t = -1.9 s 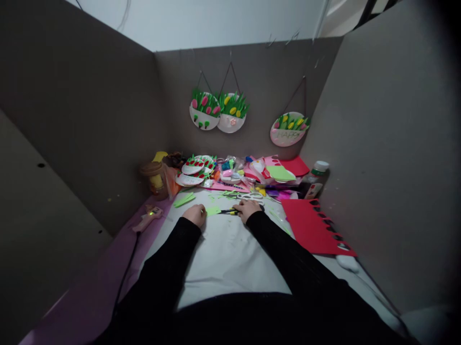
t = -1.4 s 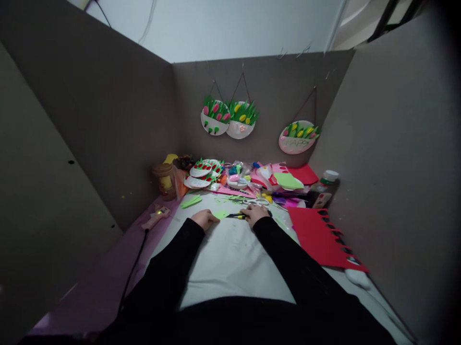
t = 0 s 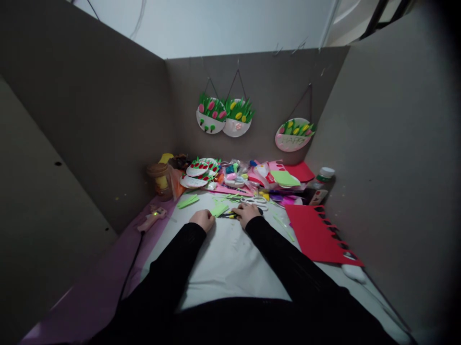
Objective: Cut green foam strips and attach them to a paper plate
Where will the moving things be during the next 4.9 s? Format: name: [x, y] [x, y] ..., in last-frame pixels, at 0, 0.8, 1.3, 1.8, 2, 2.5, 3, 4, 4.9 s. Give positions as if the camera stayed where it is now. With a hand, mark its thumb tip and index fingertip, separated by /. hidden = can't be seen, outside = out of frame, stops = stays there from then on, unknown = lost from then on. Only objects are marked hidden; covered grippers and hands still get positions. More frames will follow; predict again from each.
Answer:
black and yellow utility knife: [240, 216] [240, 218] [238, 221] [230, 227] [243, 205] [248, 212] stops
white-handled scissors: [251, 201] [251, 201] [251, 201] [251, 201] [251, 201] [251, 201] [251, 201] [250, 199] [239, 205]
narrow green foam strip: hidden hidden hidden [221, 216] [223, 215] [226, 212] [229, 209] [216, 202] [213, 200]
left hand: [213, 217]/[210, 220] [213, 216]/[221, 215] [215, 218]/[221, 217] [220, 210]/[217, 211] [220, 217]/[218, 213] [217, 216]/[216, 216] [227, 212]/[226, 217] [212, 199]/[210, 203] [213, 197]/[212, 201]
right hand: [238, 217]/[232, 212] [238, 219]/[232, 214] [238, 224]/[233, 217] [234, 228]/[225, 220] [245, 210]/[244, 202] [236, 216]/[235, 209] [233, 207]/[235, 211] [256, 202]/[254, 199] [237, 216]/[238, 215]

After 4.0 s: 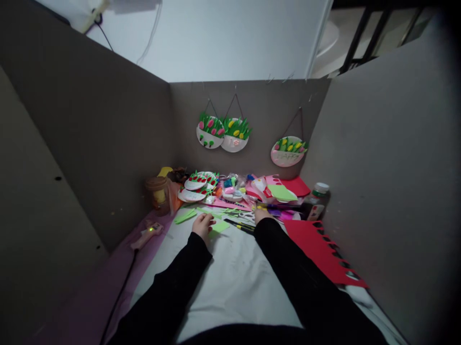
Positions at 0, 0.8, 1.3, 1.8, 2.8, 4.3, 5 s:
white-handled scissors: [250, 214] [239, 220] [234, 233] stops
narrow green foam strip: [215, 217] [213, 214] [213, 215] [213, 213] [210, 209] [205, 208] [206, 207]
right hand: [256, 217]/[253, 213] [237, 231]/[238, 231] [232, 246]/[236, 243] [235, 249]/[235, 243] [236, 246]/[236, 243] stops

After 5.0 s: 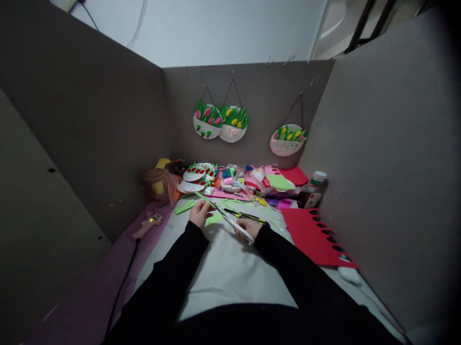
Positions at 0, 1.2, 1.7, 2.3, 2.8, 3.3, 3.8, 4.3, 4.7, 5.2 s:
narrow green foam strip: [204, 198] [209, 203] [209, 202] [208, 203] [210, 204] [210, 204] [214, 209] [214, 211] [217, 216] [216, 214]
left hand: [211, 202]/[209, 207] [213, 202]/[210, 207] [213, 204]/[210, 209] [212, 203]/[210, 207] [213, 204]/[211, 208] [214, 205]/[211, 208] [213, 207]/[211, 210] [213, 208]/[211, 212] stops

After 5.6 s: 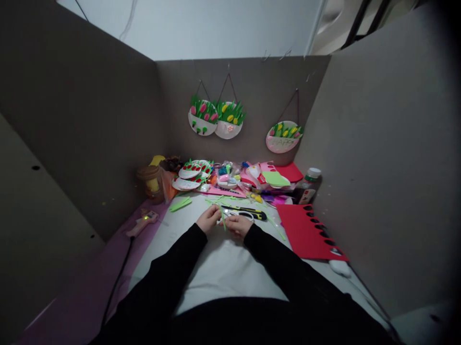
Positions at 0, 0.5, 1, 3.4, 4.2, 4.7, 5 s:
black and yellow utility knife: [244, 212] [244, 212] [244, 212] [244, 212] [253, 208] stops
white-handled scissors: [236, 214] [236, 214] [236, 214] [236, 214] [240, 208] [244, 208] [244, 208]
light green foam sheet: [209, 216] [209, 216] [209, 216] [212, 214] [210, 200] [218, 214] [220, 217]
narrow green foam strip: [223, 218] [222, 216] [206, 203] hidden hidden hidden hidden
left hand: [224, 211]/[220, 216] [227, 217]/[223, 220] [207, 201]/[204, 208] [214, 223]/[206, 216] [199, 204]/[201, 199] [209, 214]/[212, 209] [212, 220]/[215, 218]
right hand: [224, 223]/[222, 228] [222, 223]/[224, 226] [224, 222]/[227, 225] [247, 231]/[243, 234] [244, 213]/[242, 211] [227, 216]/[224, 216] [225, 218]/[224, 220]

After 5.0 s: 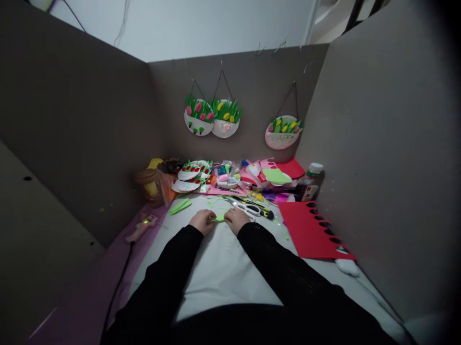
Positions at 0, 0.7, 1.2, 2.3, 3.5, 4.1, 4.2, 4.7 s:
left hand: [212, 221]/[215, 219] [211, 218]/[211, 221] [209, 220]/[208, 221] [198, 222]/[202, 221] [217, 220]/[216, 223] [217, 219]/[216, 222] [217, 219]/[216, 221] [210, 217]/[210, 220]
right hand: [226, 218]/[225, 221] [228, 215]/[227, 217] [228, 215]/[228, 214] [237, 217]/[232, 215] [223, 219]/[223, 220] [223, 219]/[221, 220] [223, 218]/[222, 219] [226, 216]/[224, 218]

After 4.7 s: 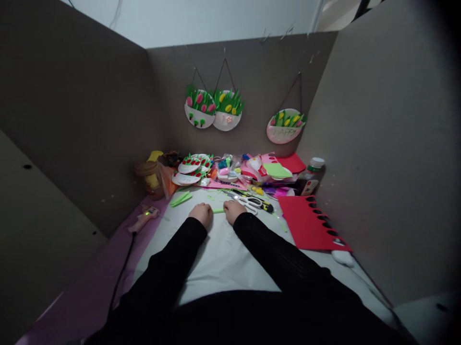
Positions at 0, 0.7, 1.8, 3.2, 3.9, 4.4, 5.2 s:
black and yellow utility knife: [255, 200] [255, 200] [254, 198] [233, 200] [240, 202] [244, 207] [244, 213]
right hand: [226, 208]/[224, 210] [227, 210]/[219, 209] [256, 200]/[254, 195] [235, 207]/[238, 195] [242, 208]/[239, 196] [245, 210]/[237, 204] [247, 216]/[238, 210]

